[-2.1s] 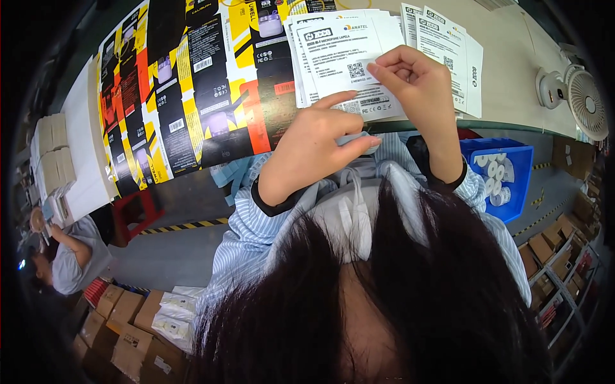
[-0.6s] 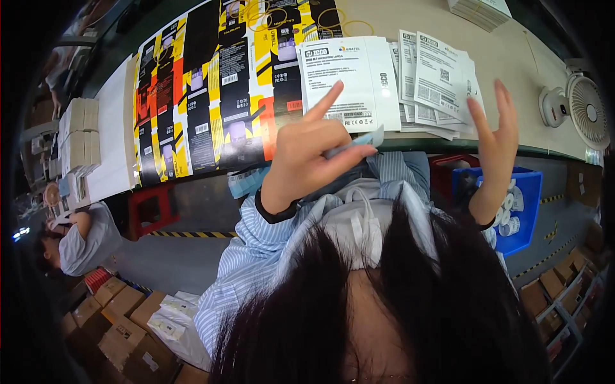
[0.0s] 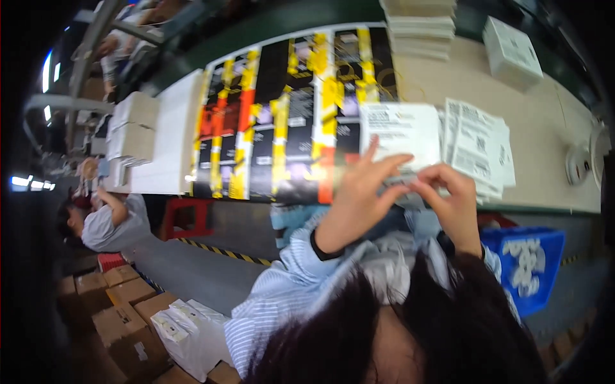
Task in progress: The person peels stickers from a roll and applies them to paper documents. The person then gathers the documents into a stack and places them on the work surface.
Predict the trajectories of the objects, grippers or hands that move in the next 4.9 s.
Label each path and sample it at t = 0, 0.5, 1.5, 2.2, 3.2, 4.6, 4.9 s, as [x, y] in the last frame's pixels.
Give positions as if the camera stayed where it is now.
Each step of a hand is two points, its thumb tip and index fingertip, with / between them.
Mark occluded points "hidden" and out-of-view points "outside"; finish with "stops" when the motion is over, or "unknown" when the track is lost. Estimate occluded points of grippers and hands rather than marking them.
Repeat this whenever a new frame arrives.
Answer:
blue-backed QR sticker strip: [406, 192] [417, 184] [403, 196] [401, 208] [405, 214] hidden [410, 216]
white printed document: [402, 140] [402, 140] [402, 140] [402, 140] [406, 149] [477, 155] [477, 155]
QR code sticker: hidden [442, 156] [458, 105] [413, 100] [449, 119] [409, 150] [411, 148]
QR code sticker: hidden hidden [431, 159] [400, 151] [403, 151] [477, 156] [477, 156]
left hand: [406, 190]/[409, 158] [411, 193]/[408, 174] [407, 188]/[397, 187] [406, 206]/[395, 202] [411, 214]/[399, 210] unknown
right hand: [416, 185]/[419, 182] [448, 164]/[456, 144] [438, 160]/[457, 115] [409, 146]/[421, 111] [438, 169]/[452, 133] [414, 151]/[418, 152] [416, 151]/[420, 152]

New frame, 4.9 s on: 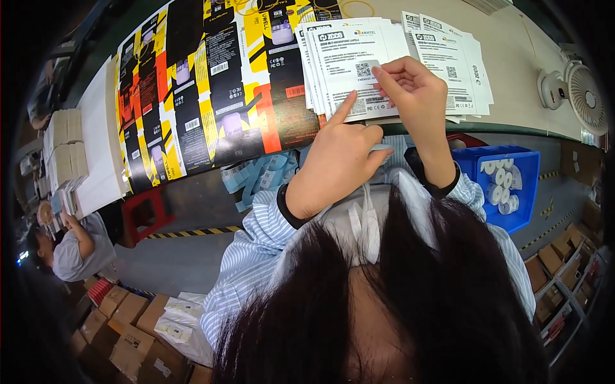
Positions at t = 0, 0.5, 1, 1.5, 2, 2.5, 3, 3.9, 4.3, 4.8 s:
blue-backed QR sticker strip: [381, 149] [371, 149] [362, 149] [341, 169] [342, 153] [441, 126] [422, 133] [459, 110] [471, 127] [471, 128]
stack of white printed documents: [448, 73] [448, 73] [448, 73] [448, 73] [448, 73] [448, 73] [449, 71] [488, 76] [500, 88] [496, 89]
white printed document: [361, 70] [361, 70] [367, 70] [364, 72] [410, 55] [453, 66] [441, 66] [485, 89] [487, 105] [484, 98]
QR code sticker: [366, 70] [365, 71] [365, 73] [359, 74] [409, 48] [448, 66] [441, 69] hidden hidden hidden
left hand: [386, 150]/[370, 149] [385, 130]/[377, 124] [362, 149]/[349, 146] [320, 167]/[310, 167] [317, 139]/[314, 134] [435, 121]/[428, 109] [419, 127]/[409, 116] [463, 91]/[459, 86] [474, 114]/[475, 109] [474, 112]/[475, 106]
right hand: [374, 71]/[378, 73] [382, 68]/[384, 67] [373, 118]/[376, 62] [380, 135]/[365, 99] [456, 104]/[442, 87] [495, 84]/[486, 67] [459, 51]/[439, 51] [482, 100]/[485, 60] [473, 110]/[509, 58] [473, 104]/[501, 60]

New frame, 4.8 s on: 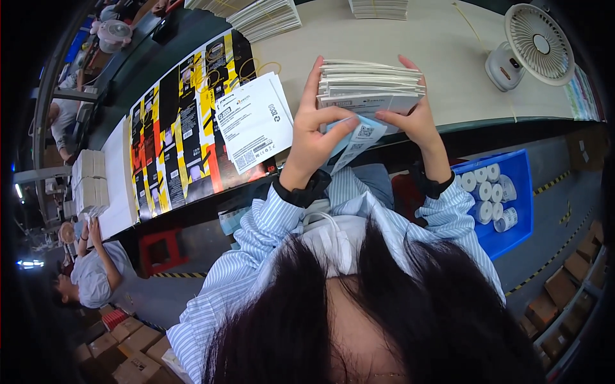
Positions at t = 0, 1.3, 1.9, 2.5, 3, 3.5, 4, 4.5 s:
blue-backed QR sticker strip: [357, 138] [370, 133] [373, 146] [311, 156] [253, 147] [248, 159] [260, 161] [275, 175]
stack of white printed documents: [371, 88] [379, 88] [381, 41] [340, 41] [311, 46] stops
white printed document: [371, 104] hidden [383, 41] [338, 36] [308, 42] stops
QR code sticker: hidden hidden [384, 42] [336, 36] [313, 30] [313, 30] hidden hidden
QR code sticker: hidden hidden hidden hidden hidden [260, 140] [257, 116] [264, 130]
left hand: [354, 122]/[356, 115] [371, 119]/[371, 114] [358, 143]/[363, 132] [294, 160]/[299, 143] [239, 147]/[240, 132] [244, 145]/[231, 124] [262, 156]/[252, 154] [277, 165]/[266, 164]
right hand: [375, 115]/[399, 57] [386, 109]/[399, 79] [386, 39]/[385, 33] [334, 32]/[348, 30] [296, 78]/[295, 69] [267, 154]/[273, 147] [261, 113]/[265, 106] [265, 122]/[272, 119]

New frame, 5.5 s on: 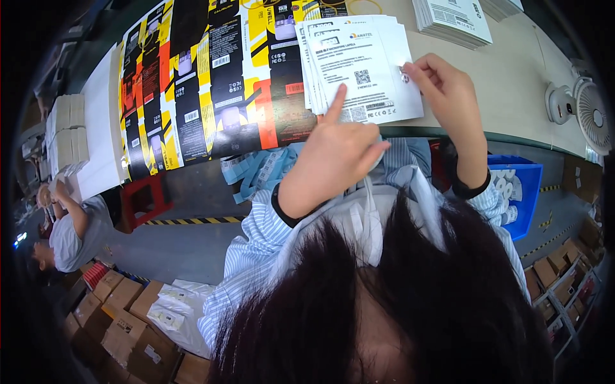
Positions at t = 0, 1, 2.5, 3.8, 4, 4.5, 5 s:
blue-backed QR sticker strip: [379, 152] [392, 141] [389, 132] [389, 121] [374, 113] [377, 131] [368, 118]
white printed document: [365, 75] [457, 87] [461, 87] hidden hidden hidden hidden
QR code sticker: [363, 78] [456, 86] hidden hidden hidden hidden hidden
QR code sticker: hidden hidden hidden hidden hidden [382, 101] [395, 60]
left hand: [384, 143]/[367, 144] [399, 130]/[380, 132] [391, 110]/[384, 118] [383, 100]/[382, 105] [367, 82]/[364, 71] [377, 110]/[373, 80] [374, 110]/[362, 92]
right hand: [409, 69]/[418, 73] [496, 99]/[493, 96] unknown

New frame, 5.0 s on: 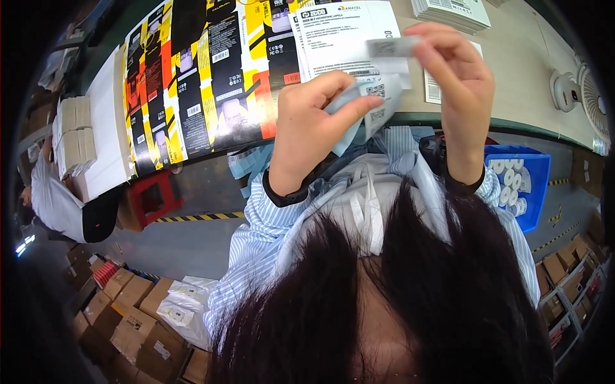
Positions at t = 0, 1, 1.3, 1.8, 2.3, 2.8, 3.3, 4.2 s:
blue-backed QR sticker strip: [367, 108] [379, 112] [374, 114] [367, 123] [371, 127] [370, 126] [383, 124] [392, 138]
QR code sticker: [391, 48] [391, 31] [463, 0] outside outside [351, 1] [435, 6] [449, 52]
QR code sticker: hidden [387, 95] [430, 59] [366, 58] [354, 55] [351, 56] [455, 75] [455, 75]
left hand: [374, 100]/[361, 82] [385, 101]/[373, 94] [381, 115]/[371, 107] [374, 124]/[365, 119] [381, 129]/[368, 124] [379, 127]/[366, 122] [386, 129]/[374, 126] [388, 135]/[382, 134]
right hand: [408, 63]/[407, 46] [400, 90]/[413, 35] [446, 57]/[469, 19] [376, 51]/[391, 5] [360, 47]/[369, 4] [352, 53]/[363, 6] [413, 54]/[437, 16] [465, 60]/[463, 50]

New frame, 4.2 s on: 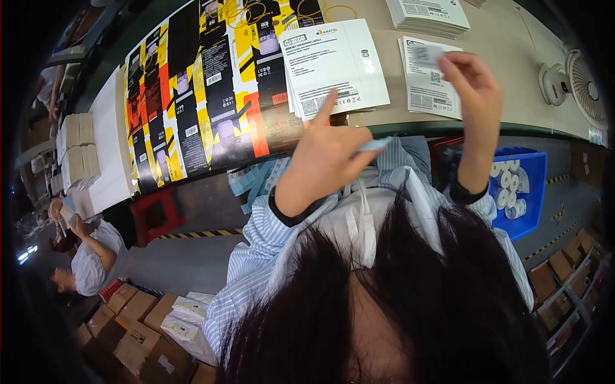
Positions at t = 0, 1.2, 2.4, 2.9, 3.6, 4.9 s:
blue-backed QR sticker strip: [375, 146] [385, 154] [396, 158] [387, 143] [391, 125] [374, 128]
white printed document: [334, 67] [334, 67] [433, 64] stops
white printed document: hidden hidden [359, 69] [372, 68] stops
QR code sticker: [427, 56] [337, 69] [432, 64] hidden hidden hidden
QR code sticker: hidden hidden hidden hidden [400, 100] [377, 72]
left hand: [371, 144]/[365, 143] [379, 159]/[367, 156] [384, 163]/[375, 159] [382, 143]/[375, 143] [397, 127]/[384, 117] [381, 132]/[364, 120]
right hand: [442, 62]/[441, 53] [347, 65]/[353, 63] [477, 74]/[473, 72] [419, 86]/[410, 75] [411, 102]/[414, 96] [382, 65]/[388, 62]

